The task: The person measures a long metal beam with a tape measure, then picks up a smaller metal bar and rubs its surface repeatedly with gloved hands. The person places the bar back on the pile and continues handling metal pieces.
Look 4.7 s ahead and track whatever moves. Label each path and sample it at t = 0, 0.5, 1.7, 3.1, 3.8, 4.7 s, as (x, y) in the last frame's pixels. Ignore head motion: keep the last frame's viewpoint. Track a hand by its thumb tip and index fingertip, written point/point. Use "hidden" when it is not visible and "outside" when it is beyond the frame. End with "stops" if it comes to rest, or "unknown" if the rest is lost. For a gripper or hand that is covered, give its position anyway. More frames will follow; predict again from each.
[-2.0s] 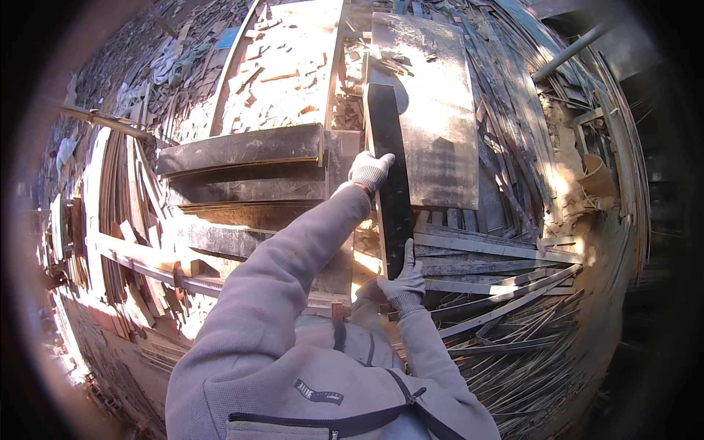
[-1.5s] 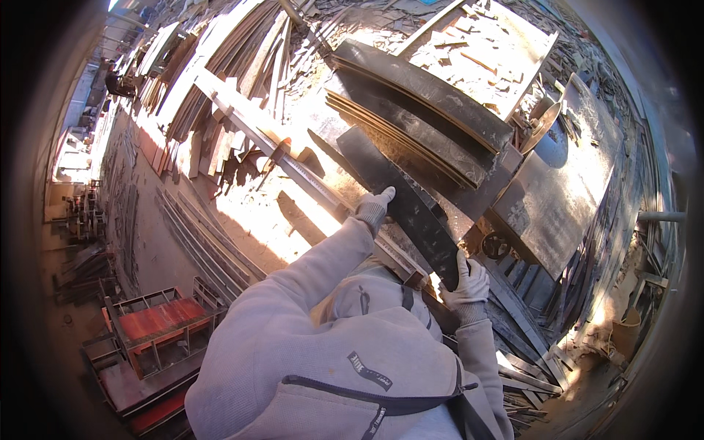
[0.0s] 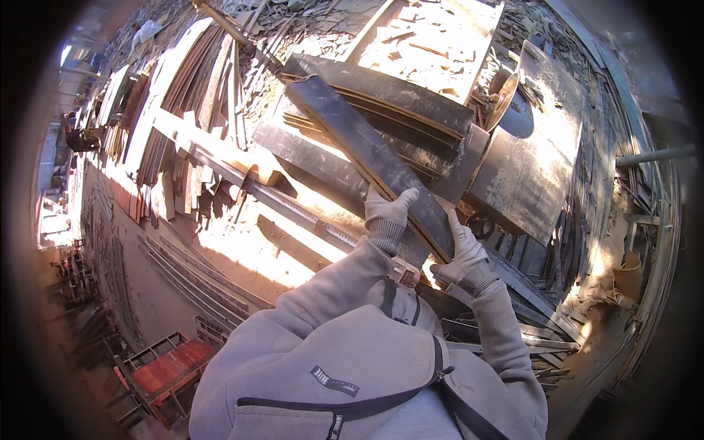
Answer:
bundle of long black-faced plywood strips: (376, 163) (488, 250) (465, 296) (498, 214) (499, 202) (497, 195)
left hand: (415, 189)/(388, 175) (500, 244)/(492, 235) (474, 299)/(474, 297) (490, 195)/(494, 192) (497, 182)/(489, 180) (498, 171)/(483, 174)
right hand: (430, 268)/(454, 210) (443, 348)/(485, 316) (407, 372)/(449, 354) (477, 293)/(505, 263) (477, 282)/(508, 251) (471, 271)/(502, 243)

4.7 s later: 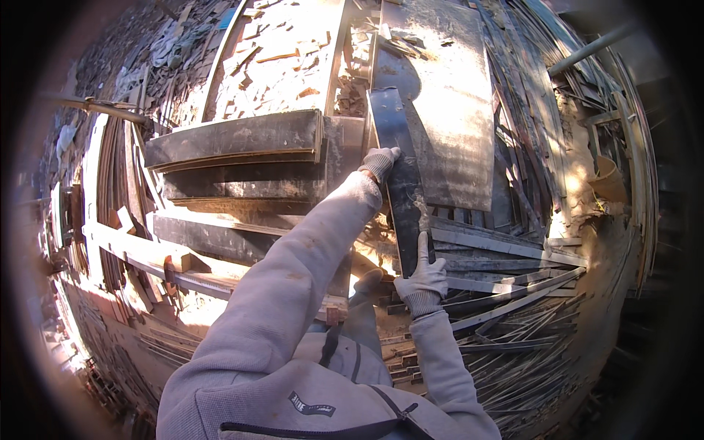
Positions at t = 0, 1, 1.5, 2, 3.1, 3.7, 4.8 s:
bundle of long black-faced plywood strips: (404, 179) (398, 174) (475, 200) (432, 253) (412, 228) (410, 216) (411, 191)
left hand: (398, 151)/(385, 160) (398, 146)/(403, 151) (490, 236)/(493, 183) (442, 298)/(471, 297) (412, 192)/(418, 194) (404, 172)/(421, 180) (404, 146)/(391, 163)
right hand: (402, 279)/(428, 233) (372, 289)/(414, 245) (393, 327)/(440, 287) (437, 350)/(475, 309) (402, 329)/(438, 286) (410, 317)/(444, 271) (415, 292)/(443, 245)

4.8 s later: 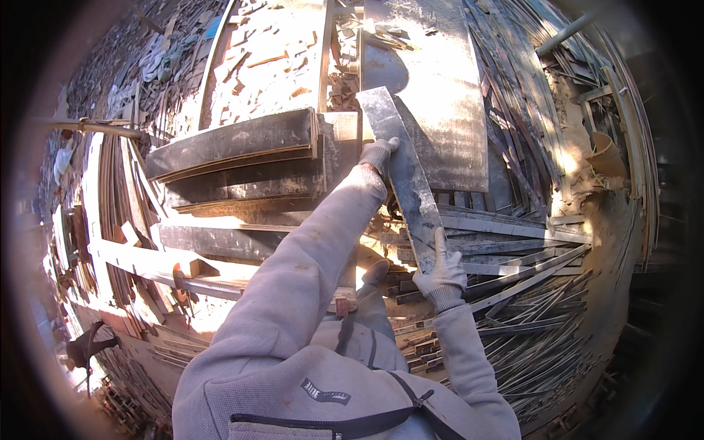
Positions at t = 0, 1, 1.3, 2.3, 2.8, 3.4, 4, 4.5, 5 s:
bundle of long black-faced plywood strips: (408, 178) (400, 172) (396, 170) (407, 171) (382, 210) (374, 232) (425, 218) (413, 227) (413, 222)
left hand: (398, 135)/(387, 153) (393, 128)/(383, 143) (388, 129)/(370, 141) (415, 147)/(413, 138) (463, 260)/(487, 233) (416, 303)/(418, 295) (422, 258)/(444, 221) (413, 192)/(416, 198) (406, 191)/(415, 189)
right hand: (421, 277)/(445, 229) (404, 267)/(429, 219) (396, 268)/(423, 217) (385, 305)/(427, 258) (470, 317)/(500, 285) (421, 349)/(446, 292) (424, 315)/(462, 278) (402, 331)/(435, 292) (405, 327)/(439, 285)

